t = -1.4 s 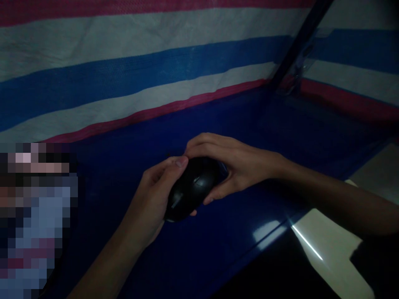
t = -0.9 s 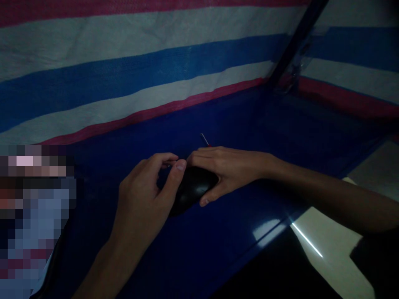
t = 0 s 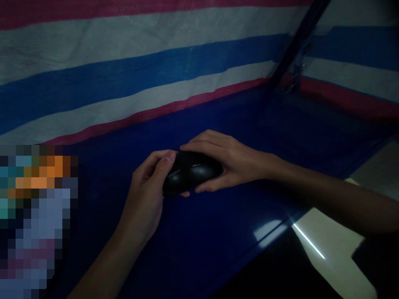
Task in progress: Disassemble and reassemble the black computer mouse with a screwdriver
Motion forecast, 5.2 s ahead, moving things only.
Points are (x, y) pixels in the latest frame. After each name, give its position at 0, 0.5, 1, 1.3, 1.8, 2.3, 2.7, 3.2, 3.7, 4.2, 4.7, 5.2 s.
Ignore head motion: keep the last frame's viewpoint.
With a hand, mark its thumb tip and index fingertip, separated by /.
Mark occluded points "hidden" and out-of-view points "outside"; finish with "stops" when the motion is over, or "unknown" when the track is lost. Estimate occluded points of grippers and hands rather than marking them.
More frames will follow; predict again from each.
black mouse top shell: (192, 171) (195, 174) (194, 174) (194, 171) (192, 165) (195, 168) (195, 170) (192, 172) (194, 172) (196, 174) (203, 195) (203, 195)
left hand: (175, 153)/(180, 157) (184, 154)/(186, 156) (183, 155)/(185, 157) (185, 155)/(183, 152) (186, 153)/(183, 148) (185, 156)/(190, 149) (191, 159)/(190, 149) (174, 153)/(184, 150) (180, 157)/(188, 149) (181, 159)/(188, 154) (199, 167)/(221, 174) (199, 163)/(216, 164)
right hand: (199, 197)/(181, 154) (199, 196)/(178, 157) (197, 198)/(177, 159) (197, 200)/(178, 155) (195, 139)/(188, 142) (198, 130)/(188, 141) (196, 130)/(194, 151) (197, 130)/(192, 149) (195, 126)/(194, 148) (196, 123)/(199, 152) (195, 146)/(205, 170) (194, 143)/(193, 167)

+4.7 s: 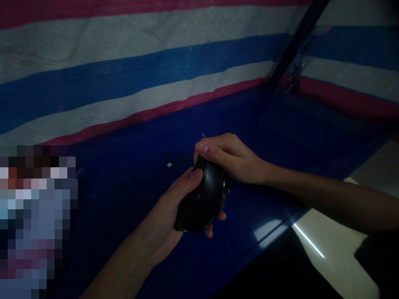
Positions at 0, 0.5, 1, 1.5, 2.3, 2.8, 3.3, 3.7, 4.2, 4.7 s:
black mouse top shell: (203, 196) (203, 196) (200, 201) (197, 170) (188, 156) hidden hidden hidden hidden hidden
black mouse base: hidden hidden hidden hidden hidden (146, 150) (162, 168) (180, 170) (185, 186) (172, 188)
screwdriver with translucent purple handle: hidden hidden hidden hidden hidden (214, 151) (202, 144) (205, 140) (202, 138) (208, 135)
left hand: (199, 167)/(221, 174) (199, 163)/(216, 165) (194, 159)/(218, 171) (185, 156)/(198, 156) (170, 147)/(175, 145) (151, 142)/(154, 135) (158, 147)/(157, 146) (167, 160)/(165, 144) (197, 180)/(186, 171) (179, 163)/(175, 147)
right hand: (195, 147)/(205, 171) (194, 144)/(193, 167) (189, 157)/(192, 168) (196, 128)/(203, 147) (193, 166)/(185, 135) (213, 120)/(209, 120) (204, 157)/(218, 156) (207, 148)/(215, 151) (207, 145)/(211, 147) (214, 139)/(210, 137)

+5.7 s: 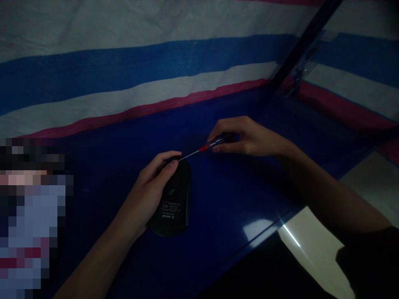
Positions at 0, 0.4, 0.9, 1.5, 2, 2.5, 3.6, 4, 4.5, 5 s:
black mouse base: (171, 198) (174, 206) (186, 218) (185, 228) (185, 225) (185, 227) (184, 228) stops
screwdriver with translucent purple handle: (208, 145) (211, 149) (199, 139) (199, 143) (204, 138) (198, 140) (215, 146) (210, 145) (210, 142) (205, 149)
left hand: (182, 160)/(180, 155) (183, 166)/(186, 162) (196, 173)/(202, 177) (200, 178)/(201, 188) (198, 176)/(200, 176) (199, 177)/(201, 176) (202, 182)/(203, 182) (202, 181)/(205, 181) (204, 183)/(207, 185) (206, 185)/(208, 189)
right hand: (214, 152)/(209, 145) (220, 151)/(212, 139) (165, 167)/(180, 151) (176, 180)/(191, 165) (185, 175)/(192, 157) (190, 176)/(192, 160) (191, 186)/(202, 171) (197, 179)/(196, 170) (196, 182)/(198, 168) (196, 186)/(203, 173)

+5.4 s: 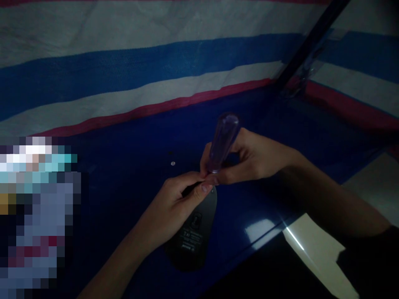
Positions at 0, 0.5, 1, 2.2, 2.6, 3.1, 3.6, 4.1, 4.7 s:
black mouse base: (193, 228) (193, 228) (193, 228) (193, 228) (193, 228) (193, 229) (191, 221) (191, 210) (187, 192)
screwdriver with translucent purple handle: (221, 145) (224, 143) (218, 146) (213, 145) (230, 153) (226, 145) (236, 127) (231, 149) (216, 161)
left hand: (213, 183)/(214, 192) (214, 183)/(211, 198) (213, 183)/(213, 195) (213, 183)/(218, 193) (216, 185)/(218, 193) (215, 183)/(217, 189) (210, 180)/(211, 173) (203, 169)/(200, 166) (188, 153)/(186, 150)
right hand: (207, 184)/(207, 179) (210, 184)/(202, 180) (208, 186)/(213, 183) (211, 185)/(207, 180) (213, 194)/(211, 180) (204, 187)/(216, 177) (204, 168)/(216, 165) (220, 144)/(214, 145) (222, 152)/(201, 147)

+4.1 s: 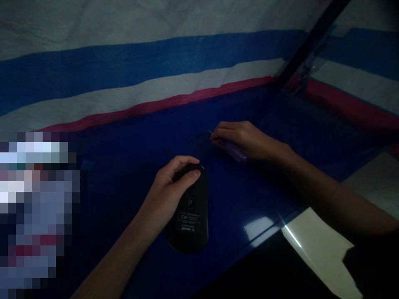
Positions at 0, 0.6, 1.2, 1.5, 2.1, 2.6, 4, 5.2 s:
black mouse top shell: hidden hidden (195, 137) (193, 152) (192, 149) (192, 148) (193, 165) (188, 168)
black mouse base: (189, 208) (185, 191) (194, 155) hidden hidden hidden hidden hidden
screwdriver with translucent purple handle: (229, 148) (214, 160) stops
left hand: (201, 168)/(199, 164) (186, 152)/(184, 149) (181, 140)/(211, 137) (165, 140)/(205, 134) (165, 139)/(202, 136) (165, 140)/(202, 137) (160, 146)/(184, 146) (163, 150)/(181, 149)
right hand: (219, 143)/(213, 143) (220, 150)/(200, 145) (197, 133)/(175, 121) (202, 135)/(186, 124) (198, 179)/(182, 125) (198, 179)/(182, 126) (205, 186)/(185, 154) (203, 185)/(184, 162)

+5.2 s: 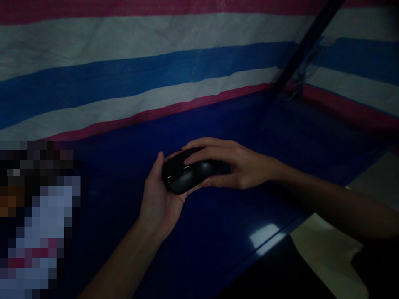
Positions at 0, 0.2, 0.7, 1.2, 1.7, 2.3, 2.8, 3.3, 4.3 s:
black mouse top shell: (189, 170) (188, 171) (191, 171) (222, 131) (228, 134) stops
black mouse base: hidden hidden (186, 193) (192, 172) (191, 186) (195, 180) (195, 186) stops
orange mouse circuit board: hidden hidden hidden (187, 173) (193, 178) (206, 154) (211, 142) (221, 135) hidden
left hand: (165, 154)/(183, 152) (168, 154)/(185, 152) (171, 158)/(181, 153) (175, 155)/(182, 158) (183, 156)/(191, 158) (182, 156)/(190, 160) (187, 157)/(186, 166) stops
right hand: (205, 188)/(186, 165) (206, 186)/(186, 164) (210, 184)/(190, 161) (221, 136)/(221, 125) (195, 190)/(185, 171) (206, 163)/(200, 151) (206, 147)/(205, 140) (215, 138)/(215, 132) (203, 173)/(195, 165)

